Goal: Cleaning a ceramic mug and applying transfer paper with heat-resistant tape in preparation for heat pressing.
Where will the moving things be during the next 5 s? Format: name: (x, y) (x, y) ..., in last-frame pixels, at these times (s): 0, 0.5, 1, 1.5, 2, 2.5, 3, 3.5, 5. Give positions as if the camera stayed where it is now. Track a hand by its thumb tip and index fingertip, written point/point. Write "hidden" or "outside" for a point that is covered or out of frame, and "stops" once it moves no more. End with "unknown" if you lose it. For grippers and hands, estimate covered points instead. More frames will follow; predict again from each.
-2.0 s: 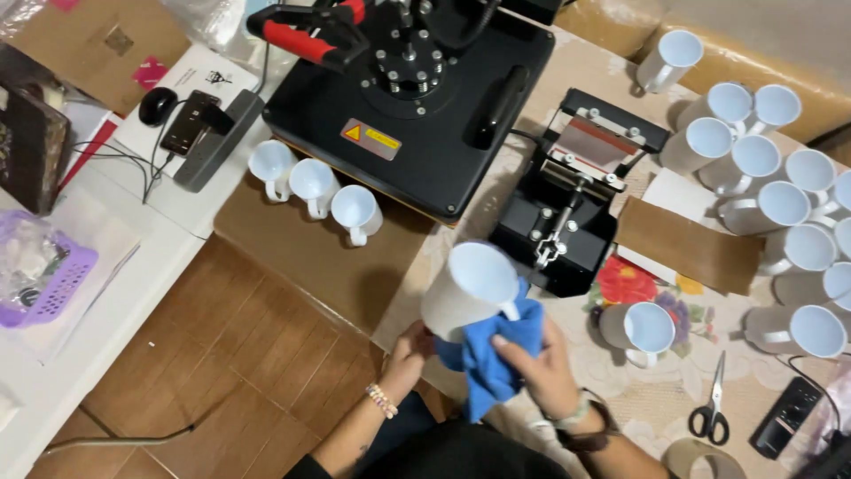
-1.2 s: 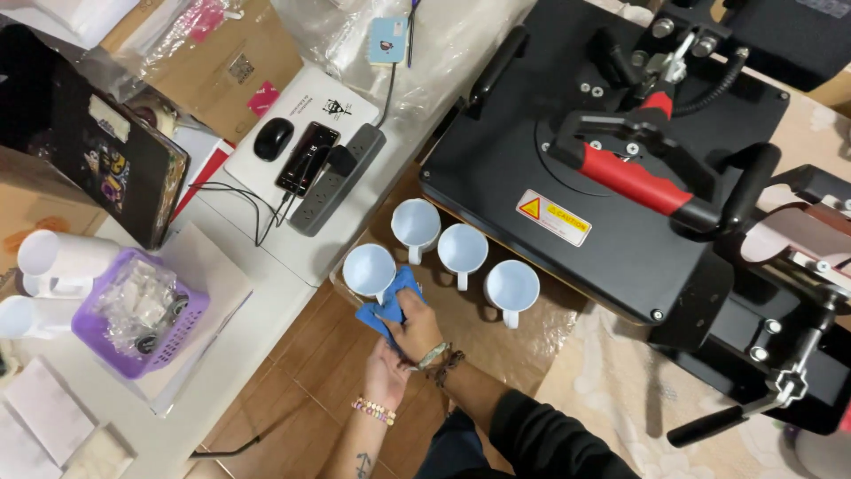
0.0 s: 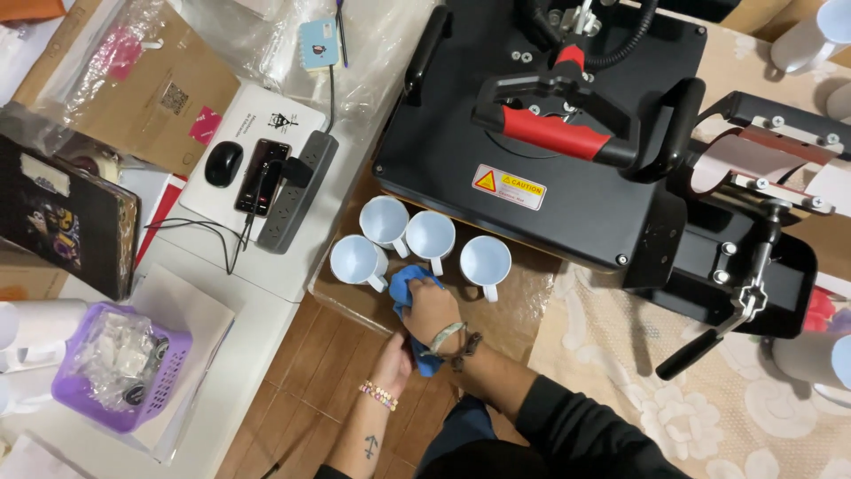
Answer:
blue cloth: (414, 303) (600, 402) outside outside stops
left hand: (408, 325)/(412, 320) (539, 389)/(546, 374) (740, 431)/(737, 428) (786, 404)/(782, 396) (792, 402)/(785, 396) outside (806, 385)/(792, 368) (809, 393)/(823, 419) (780, 374)/(789, 371)
right hand: (406, 310)/(411, 294) (581, 404)/(587, 388) outside outside outside outside outside outside (800, 357)/(806, 362)

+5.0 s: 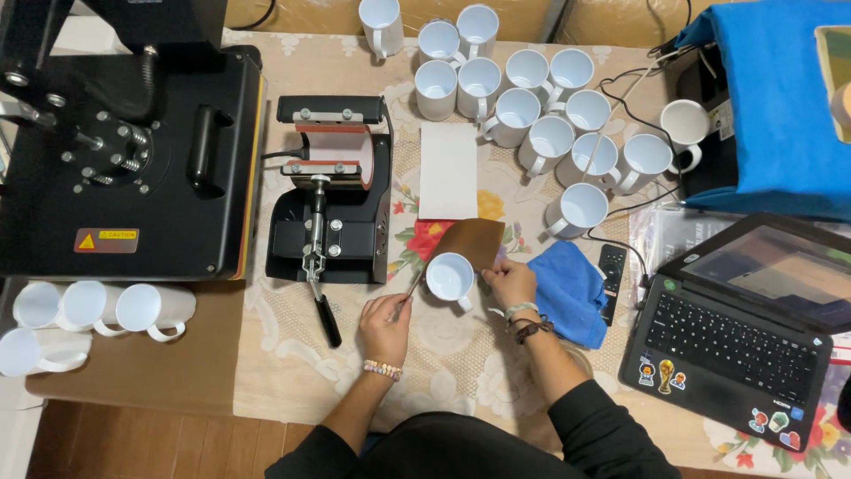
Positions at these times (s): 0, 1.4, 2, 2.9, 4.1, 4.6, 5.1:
brown sheet: (468, 245) (475, 266) (463, 252) (442, 300) (443, 295) stops
left hand: (407, 302)/(406, 298) (447, 304)/(438, 256) (453, 308)/(437, 259) (451, 315)/(436, 269) (453, 315)/(439, 268) (466, 316)/(452, 278) (472, 312)/(454, 286)
right hand: (485, 274)/(491, 277) (477, 310)/(485, 313) (478, 311)/(483, 309) (478, 307)/(481, 306) (469, 315)/(470, 300) (469, 314)/(472, 306) (468, 314)/(469, 288)

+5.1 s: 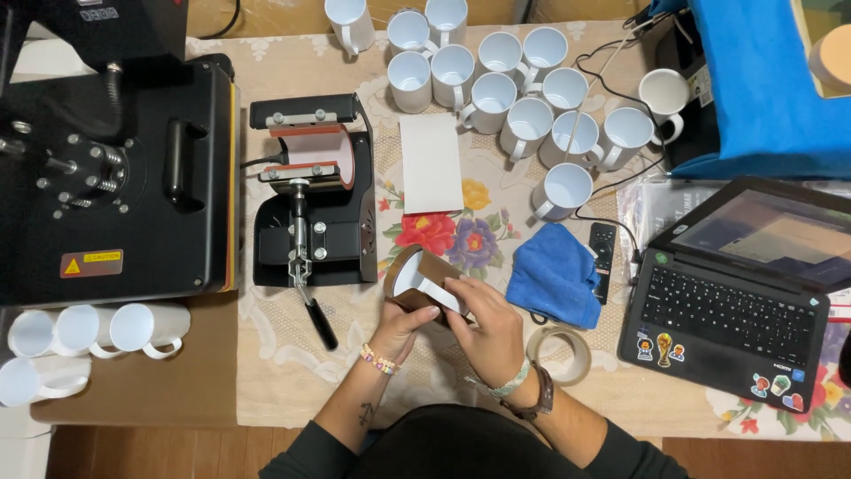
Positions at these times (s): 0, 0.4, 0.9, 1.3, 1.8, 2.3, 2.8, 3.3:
brown sheet: (428, 286) (437, 295) (472, 275) (530, 287) (492, 262) (487, 249) (480, 246) (470, 250)
white ceramic mug: (428, 283) (436, 284) (476, 276) (534, 288) (494, 254) (475, 256) (464, 261) (453, 269)
white paper sheet: (431, 162) (431, 162) (431, 162) (436, 160) (453, 234) (469, 263) (462, 275) (452, 291)
left hand: (452, 305)/(432, 281) (420, 293)/(399, 257) (432, 254)/(436, 259) (439, 210)/(443, 216) (440, 283)/(438, 283) (458, 272)/(441, 233) (460, 281)/(437, 218) (463, 294)/(437, 218)
right hand: (450, 308)/(447, 282) (459, 297)/(470, 278) (501, 280)/(505, 273) (563, 299)/(564, 287) (518, 267)/(532, 255) (501, 268)/(515, 253) (493, 272)/(505, 255) (483, 279)/(497, 260)

